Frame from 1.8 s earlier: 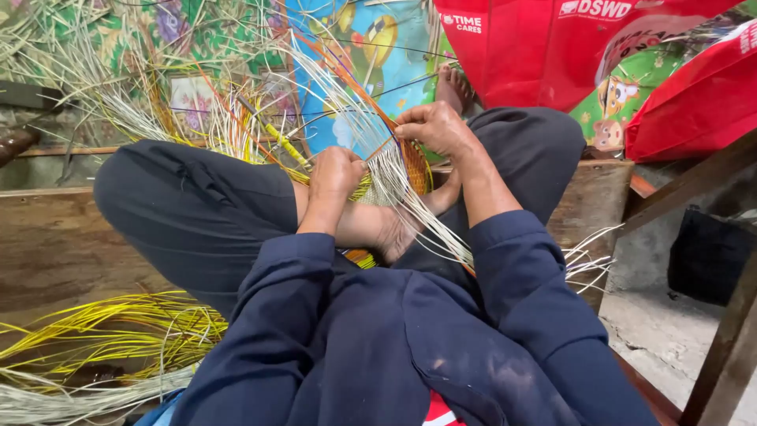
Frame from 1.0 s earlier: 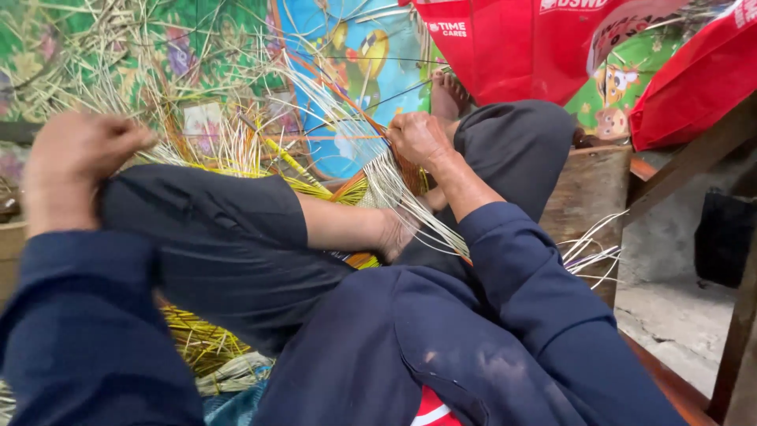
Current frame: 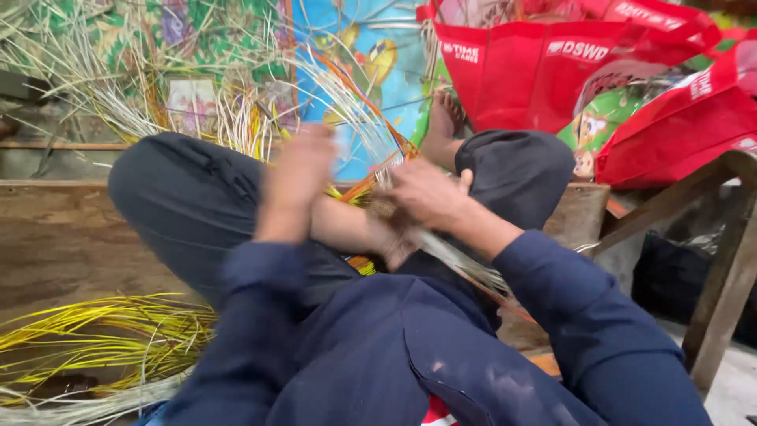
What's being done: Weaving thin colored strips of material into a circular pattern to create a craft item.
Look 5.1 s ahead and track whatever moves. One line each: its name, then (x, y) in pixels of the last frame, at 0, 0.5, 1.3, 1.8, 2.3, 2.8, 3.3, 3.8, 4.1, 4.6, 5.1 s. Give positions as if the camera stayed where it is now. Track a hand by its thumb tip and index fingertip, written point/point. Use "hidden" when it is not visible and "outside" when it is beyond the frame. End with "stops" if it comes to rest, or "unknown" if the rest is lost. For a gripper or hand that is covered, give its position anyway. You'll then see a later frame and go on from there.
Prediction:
partly woven basket of white, orange and yellow strips: (388, 187) (394, 182) (401, 185) (399, 183) (401, 180) stops
left hand: (326, 151)/(330, 136) (372, 169)/(371, 168) (380, 164)/(377, 161) (381, 158)/(368, 159) (380, 159)/(378, 158) (382, 160)/(372, 159) (373, 157)/(367, 157) (377, 158)/(370, 159) (389, 158)/(372, 165) (385, 157)/(379, 161) (378, 160)/(380, 164)
right hand: (403, 200)/(376, 192) (407, 162)/(399, 157) (398, 158)/(400, 159) (403, 166)/(403, 170) (404, 156)/(405, 156) (406, 160)/(402, 157) (399, 161)/(403, 158) (393, 152)/(402, 149) (407, 163)/(407, 163) (409, 163)/(407, 165) (401, 155)/(407, 153)

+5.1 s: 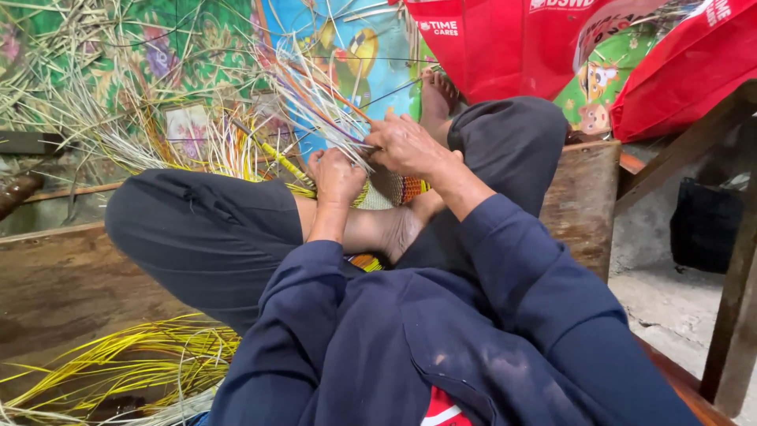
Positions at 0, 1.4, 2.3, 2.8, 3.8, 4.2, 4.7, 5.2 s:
left hand: (353, 164)/(356, 167) (358, 164)/(359, 171) (352, 162)/(356, 172) (356, 160)/(362, 163) (366, 161)/(361, 172) (361, 160)/(361, 170) (383, 161)/(377, 161) (363, 170)/(361, 159)
right hand: (372, 158)/(378, 154) (363, 145)/(376, 140) (365, 159)/(376, 153) (367, 147)/(377, 142) (382, 162)/(387, 154) (370, 150)/(374, 146) (362, 131)/(362, 132) (387, 151)/(386, 153)

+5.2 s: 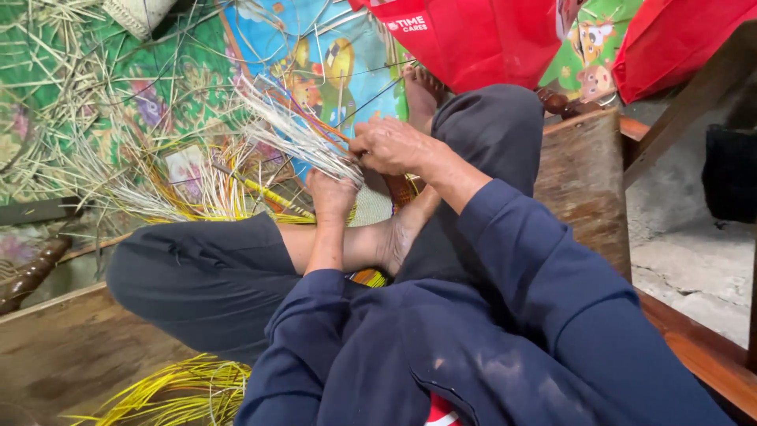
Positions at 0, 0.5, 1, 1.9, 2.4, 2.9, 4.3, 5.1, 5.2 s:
partly woven basket of white, orange and yellow strips: (374, 195) (373, 199) (372, 203) (374, 197) (376, 198) (377, 201) (372, 194) (357, 197) (358, 196)
left hand: (348, 178)/(345, 167) (353, 172)/(352, 170) (359, 183)/(355, 175) (357, 168)/(352, 174) (368, 162)/(359, 167) (358, 175)/(348, 169) (360, 156)/(354, 155) (253, 103)/(230, 128) (222, 71)/(227, 98)
right hand: (363, 158)/(363, 160) (350, 153)/(354, 152) (346, 154)/(350, 158) (360, 149)/(365, 153) (373, 149)/(366, 149) (371, 147)/(367, 151) (349, 190)/(364, 159) (444, 207)/(418, 144) (496, 226)/(475, 181)

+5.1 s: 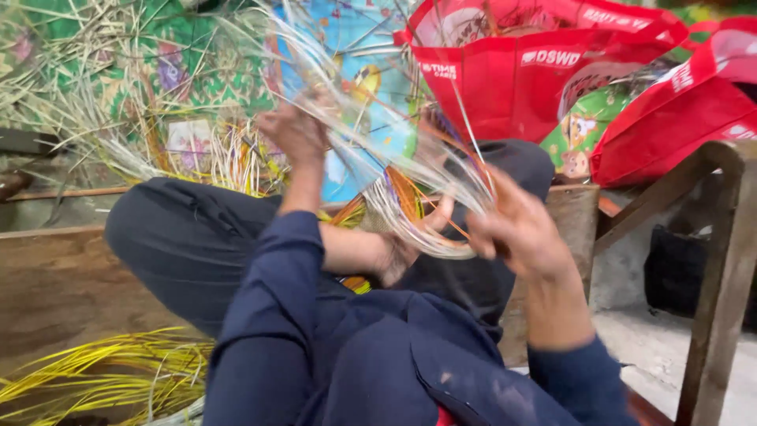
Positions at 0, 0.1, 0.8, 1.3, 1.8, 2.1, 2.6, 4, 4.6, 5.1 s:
partly woven basket of white, orange and yellow strips: (384, 204) (383, 203) (385, 205) (375, 212) (379, 198) (380, 205) (378, 203) (390, 205) (401, 205) (395, 205)
left hand: (307, 99)/(278, 114) (290, 63)/(284, 87) (372, 145)/(377, 143) (415, 191)/(419, 182) (420, 198)/(420, 190) (389, 157)/(383, 152) (385, 146)/(376, 149) (402, 142)/(387, 143) (441, 134)/(444, 144) (407, 150)/(387, 153)
right hand: (477, 223)/(465, 166) (508, 257)/(497, 214) (415, 171)/(396, 161) (473, 10)/(463, 14) (382, 156)/(383, 147) (399, 152)/(398, 151) (388, 159)/(383, 160) (388, 168)/(383, 168) (389, 158)/(391, 159) (395, 166)/(388, 168)

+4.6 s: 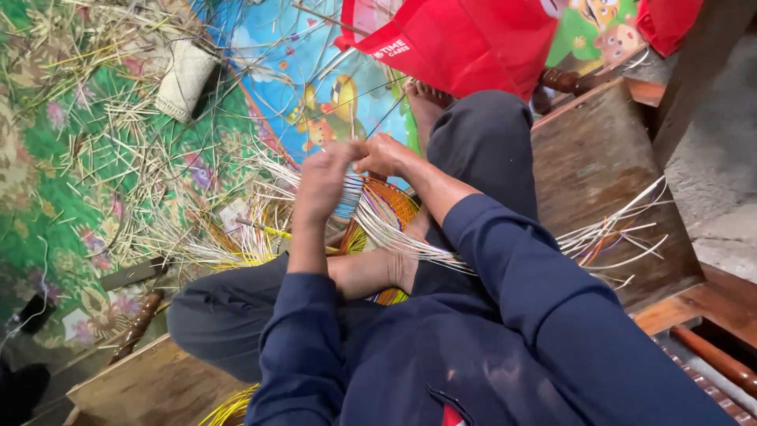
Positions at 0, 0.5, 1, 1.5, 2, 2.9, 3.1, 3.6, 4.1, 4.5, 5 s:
partly woven basket of white, orange and yellow strips: (373, 215) (371, 215) (366, 218) (368, 222) (358, 223) (360, 221) (360, 218) (361, 219) (357, 218) (356, 218) (347, 218)
left hand: (350, 149)/(363, 153) (346, 168)/(333, 177) (336, 154)/(348, 142) (335, 165)/(329, 176) (235, 199)/(230, 193) (333, 225)/(335, 226) (334, 223)/(334, 223) (329, 223)/(336, 221) (308, 210)/(316, 218) (312, 216)/(308, 221) (331, 304)/(328, 290)
right hand: (353, 170)/(359, 167) (359, 176)/(356, 180) (352, 177)/(356, 176) (349, 178)/(354, 182) (350, 178)/(352, 182) (342, 196)/(331, 185) (343, 193)/(332, 177) (339, 172)/(349, 173) (338, 177)/(342, 179) (338, 179)/(339, 180) (369, 187)/(335, 168)

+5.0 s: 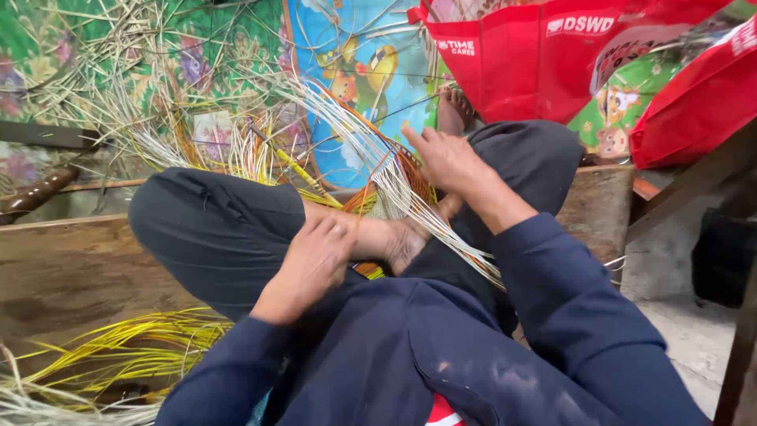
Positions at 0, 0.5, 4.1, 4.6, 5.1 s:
partly woven basket of white, orange and yellow strips: (392, 185) (391, 181) (540, 251) (559, 258) (542, 252)
left hand: (345, 257)/(351, 241) (347, 282)/(345, 272) unknown
right hand: (428, 165)/(406, 133) outside/(330, 4) (604, 284)/(639, 246) (613, 295)/(654, 253) (620, 286)/(653, 250)

